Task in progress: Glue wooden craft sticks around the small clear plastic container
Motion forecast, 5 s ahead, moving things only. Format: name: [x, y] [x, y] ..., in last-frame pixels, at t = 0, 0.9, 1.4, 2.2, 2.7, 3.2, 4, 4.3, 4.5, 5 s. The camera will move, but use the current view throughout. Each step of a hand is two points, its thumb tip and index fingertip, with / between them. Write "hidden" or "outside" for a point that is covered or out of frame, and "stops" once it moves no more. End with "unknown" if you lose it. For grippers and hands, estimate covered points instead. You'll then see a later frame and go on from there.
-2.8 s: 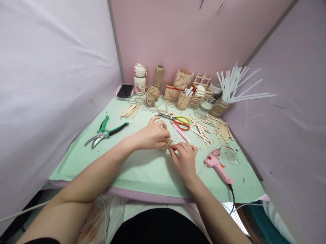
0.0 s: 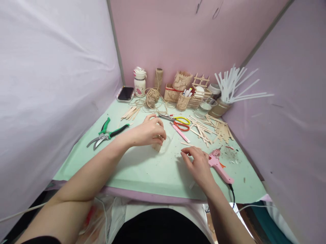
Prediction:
clear plastic container with craft stick wall: [162, 144] [161, 144] [161, 144] [169, 133] [161, 146] [164, 146] stops
left hand: [163, 142]/[165, 141] [157, 158]/[156, 126] [154, 154]/[154, 126] [145, 154]/[147, 127] [145, 152]/[147, 128] [145, 150]/[146, 127] stops
right hand: [183, 153]/[181, 153] [178, 143]/[174, 133] [169, 144]/[168, 147] [177, 147]/[175, 149] [166, 150]/[162, 147] [213, 133]/[212, 132] [218, 131]/[219, 127] [209, 126]/[210, 123] [212, 124]/[214, 121] [201, 121]/[202, 119]

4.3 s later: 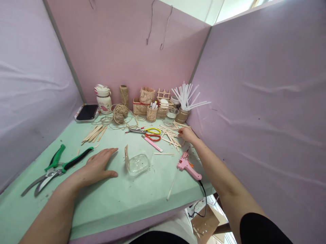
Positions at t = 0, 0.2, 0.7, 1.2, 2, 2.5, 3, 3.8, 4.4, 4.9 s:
single wooden craft stick: hidden hidden hidden [172, 125] [142, 194] [142, 197] [143, 198] [143, 197] [147, 184] [151, 183]
left hand: [116, 170]/[117, 149] [116, 171]/[117, 150] [116, 171]/[117, 150] [116, 166]/[116, 147] [146, 177]/[148, 184] [148, 185]/[147, 194] [148, 186]/[151, 189] [149, 187]/[150, 191] [148, 187]/[150, 189] [149, 187]/[153, 194]
right hand: [177, 133]/[178, 130] [180, 131]/[181, 128] [171, 130]/[172, 128] [173, 126]/[174, 124] [151, 173]/[147, 170] [147, 179]/[144, 182] [149, 178]/[148, 178] [151, 181]/[144, 182] [152, 180]/[146, 184] [152, 181]/[154, 181]

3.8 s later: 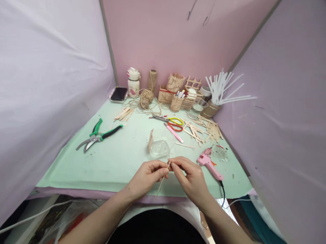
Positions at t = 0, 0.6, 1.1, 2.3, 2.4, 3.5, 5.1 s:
single wooden craft stick: [164, 176] [169, 166] [172, 167] [169, 191] [166, 195] [180, 180] [141, 156]
pink hot glue gun: [209, 163] [209, 163] [209, 163] [209, 163] [209, 163] [209, 163] [227, 159]
left hand: [171, 170]/[171, 174] [169, 169]/[171, 172] [170, 169]/[173, 177] [179, 176]/[176, 185] [179, 180]/[177, 188] [180, 181]/[181, 190] [138, 147]/[141, 147]
right hand: [173, 165]/[167, 164] [174, 164]/[169, 166] [174, 166]/[176, 166] [179, 171]/[180, 177] [180, 176]/[181, 181] [184, 177]/[189, 185] [224, 160]/[216, 158]

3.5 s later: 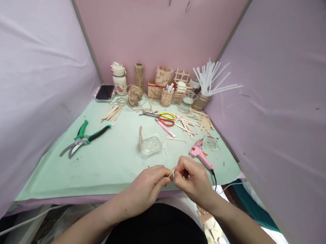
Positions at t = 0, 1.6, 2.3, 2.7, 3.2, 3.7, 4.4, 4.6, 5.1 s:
single wooden craft stick: [171, 175] [130, 155] stops
pink hot glue gun: [200, 155] [217, 148] [162, 167] [159, 167] [161, 166] [162, 167] [162, 166] [164, 167] [162, 167]
left hand: [170, 176]/[171, 185] [126, 147]/[130, 147] [126, 149]/[130, 146] [129, 152]/[130, 153] [130, 154]/[131, 154] [130, 155]/[132, 156] [128, 154]/[129, 155] [128, 153]/[128, 153] [131, 155]/[134, 155]
right hand: [174, 171]/[179, 179] [213, 150]/[206, 149] [159, 177]/[155, 165] [157, 176]/[152, 170] [158, 179]/[156, 166] [159, 178]/[154, 166] [161, 178]/[156, 169] [162, 177]/[157, 169] [160, 179]/[156, 170]

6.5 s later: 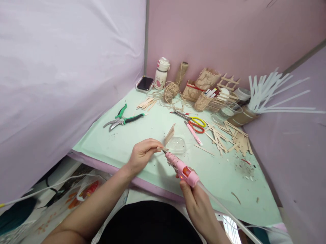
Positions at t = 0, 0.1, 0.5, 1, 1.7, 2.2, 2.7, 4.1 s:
pink hot glue gun: [182, 169] [182, 169] [182, 170] [182, 170] [191, 169] [183, 169] [181, 170] [189, 165]
left hand: [162, 149]/[164, 149] [162, 148]/[164, 149] [162, 148]/[164, 149] [161, 148]/[164, 149] [155, 141]/[155, 143] [159, 149]/[163, 150] [162, 154]/[167, 153] [160, 147]/[162, 149]
right hand: [181, 180]/[177, 173] [182, 180]/[177, 173] [182, 181]/[176, 173] [182, 181]/[177, 175] [190, 178]/[184, 174] [183, 178]/[179, 173] [181, 178]/[178, 177] [190, 171]/[181, 164]

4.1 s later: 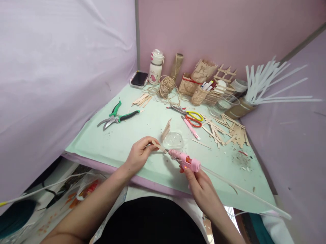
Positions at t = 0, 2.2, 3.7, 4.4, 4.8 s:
pink hot glue gun: [185, 161] [180, 158] stops
right hand: [186, 166]/[178, 160] [178, 164]/[170, 152] [179, 162]/[173, 151] stops

